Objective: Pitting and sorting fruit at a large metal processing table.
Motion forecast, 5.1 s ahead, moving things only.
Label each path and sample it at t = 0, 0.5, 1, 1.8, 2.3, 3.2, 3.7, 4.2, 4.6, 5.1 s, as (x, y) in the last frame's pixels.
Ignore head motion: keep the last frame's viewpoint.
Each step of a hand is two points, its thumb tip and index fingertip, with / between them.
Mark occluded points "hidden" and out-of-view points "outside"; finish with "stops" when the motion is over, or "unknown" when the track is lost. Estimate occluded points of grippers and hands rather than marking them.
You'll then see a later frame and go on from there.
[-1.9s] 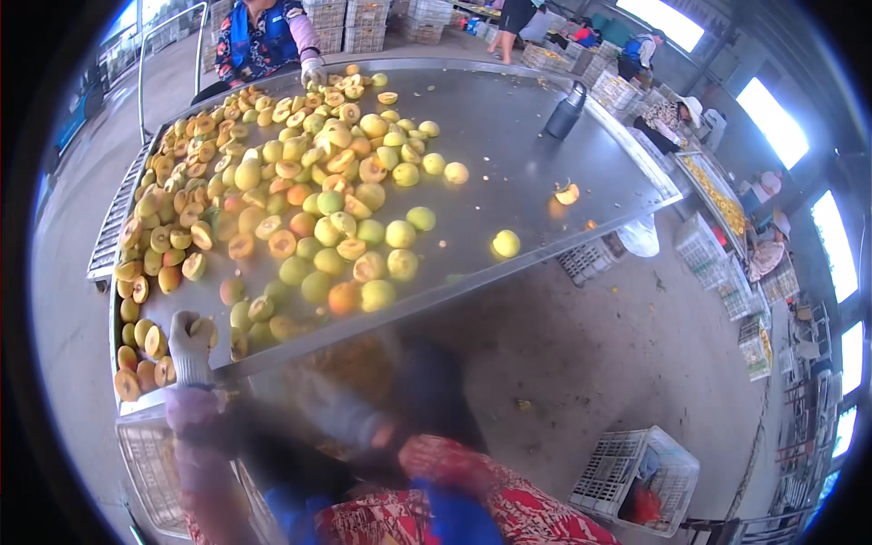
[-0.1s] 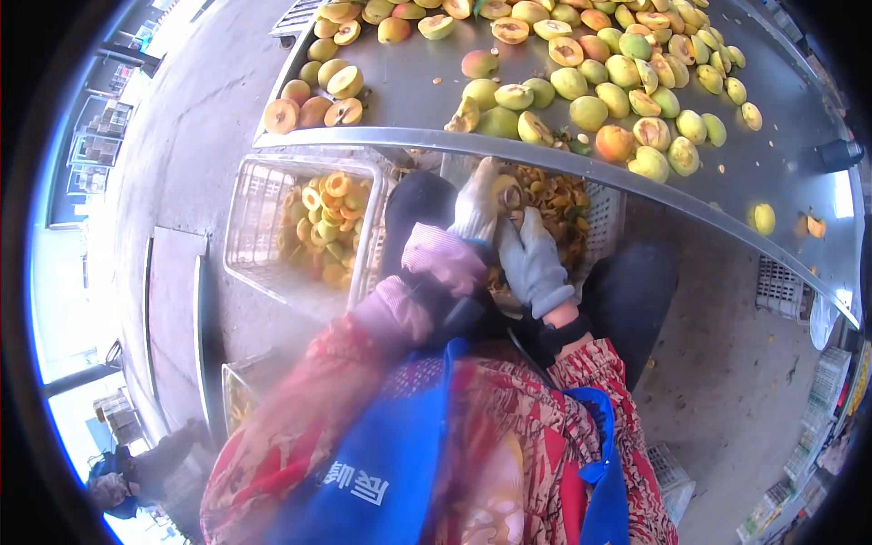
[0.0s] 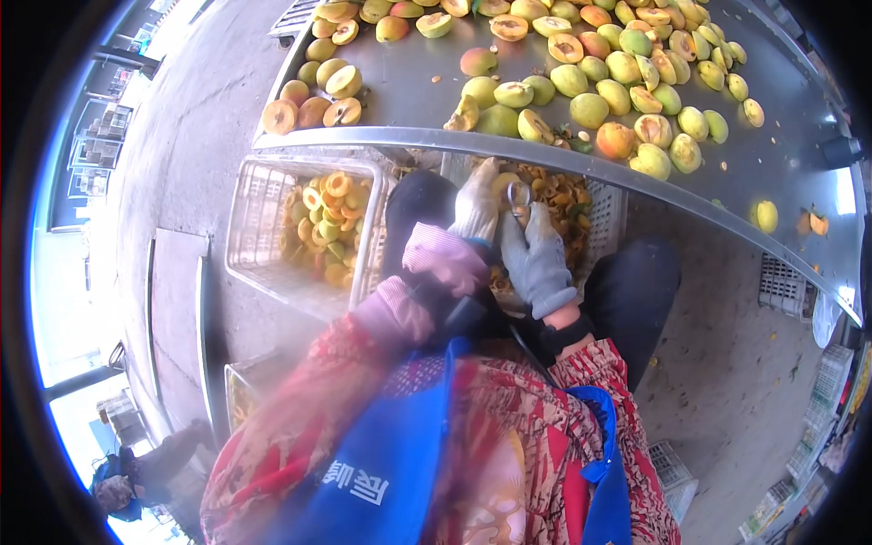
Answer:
metal pitting tool: (519, 199) (517, 213) (514, 219) (514, 240) (514, 241) hidden hidden hidden (527, 202) (513, 201)
yellow-green peach half: (507, 188) (504, 194) (506, 197) (507, 212) (513, 212) hidden hidden hidden hidden hidden
orange-fleshed peach half: hidden hidden hidden hidden hidden hidden hidden (474, 30) (490, 181) (507, 186)
left hand: (489, 160)/(508, 165) (486, 160)/(509, 168) (493, 153)/(514, 176) (499, 160)/(519, 199) (508, 168)/(522, 196) (397, 134)/(382, 137) (481, 36)/(469, 25) (481, 31)/(482, 30) (483, 165)/(497, 163) (489, 163)/(501, 157)
right hand: (508, 219)/(520, 217) (509, 225)/(518, 221) (506, 229)/(506, 224) (510, 259)/(518, 269) (509, 263)/(521, 269) (516, 254)/(518, 249) (478, 238)/(484, 233) (497, 220)/(494, 218) (513, 234)/(506, 233) (502, 219)/(513, 216)

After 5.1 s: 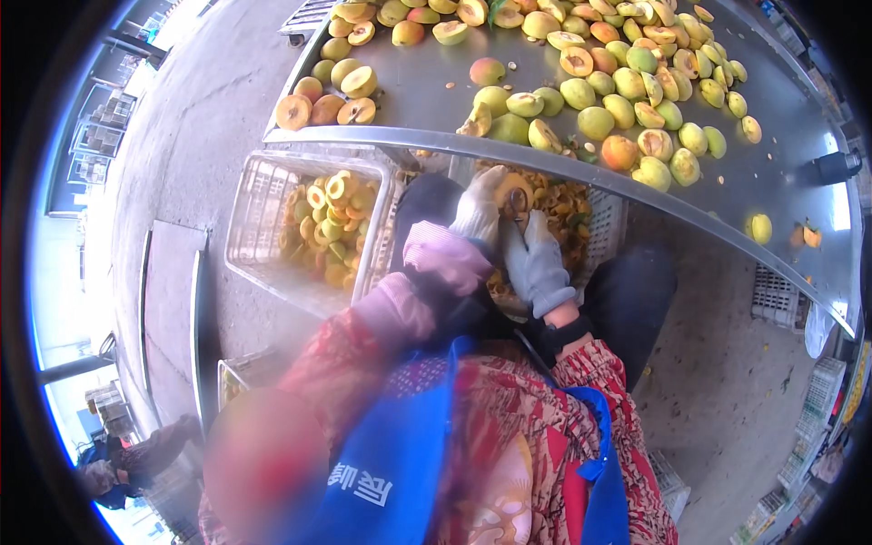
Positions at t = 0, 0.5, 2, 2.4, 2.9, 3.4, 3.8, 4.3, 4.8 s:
metal pitting tool: (519, 207) (515, 220) (522, 231) (519, 226) (515, 220) (511, 214) (509, 212) (509, 230) (525, 240)
yellow peach half: (565, 40) (565, 40) (565, 40) (565, 40) (537, 61) (491, 189) (503, 193) (505, 202) (523, 216)
left hand: (497, 169)/(509, 164) (505, 162)/(513, 165) (425, 89)/(408, 80) (582, 58)/(566, 60) (557, 67)/(545, 53) (470, 165)/(493, 164) (485, 163)/(507, 169) (491, 156)/(513, 183) (526, 172)/(537, 211)
right hand: (508, 223)/(518, 222) (505, 225)/(506, 232) (511, 259)/(516, 247) (507, 243)/(506, 238) (491, 232)/(493, 233) (502, 235)/(506, 240) (500, 226)/(509, 224) (500, 236)/(502, 240) (519, 257)/(519, 270)

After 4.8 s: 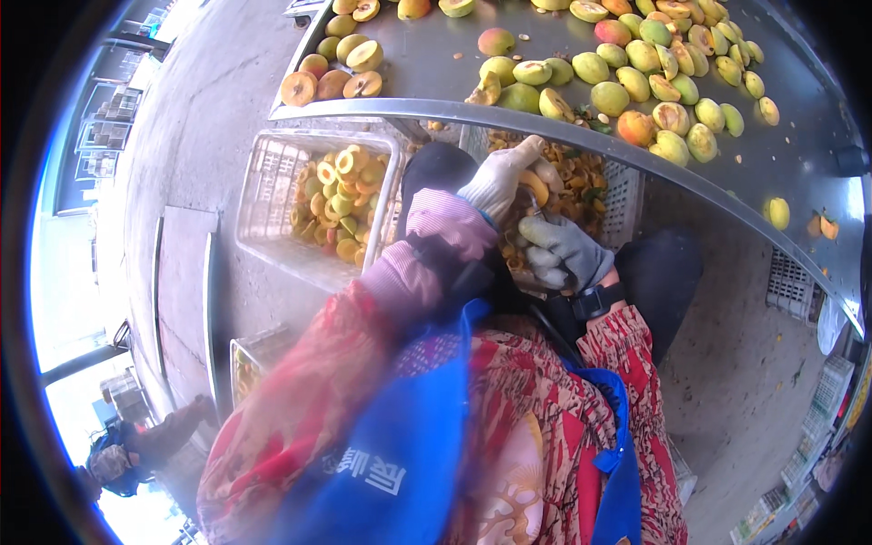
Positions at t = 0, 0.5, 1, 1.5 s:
metal pitting tool: (534, 210) (532, 222) (529, 194) (548, 159)
yellow peach half: (533, 187) (430, 123) hidden hidden
green-skinned peach half: (590, 67) (590, 67) (608, 54) (514, 84)
left hand: (535, 142)/(546, 181) (411, 90)/(419, 95) (586, 77)/(599, 67) (499, 64)/(523, 69)
right hand: (528, 228)/(529, 241) (528, 237)/(525, 240) (524, 216)/(533, 208) (534, 184)/(534, 190)

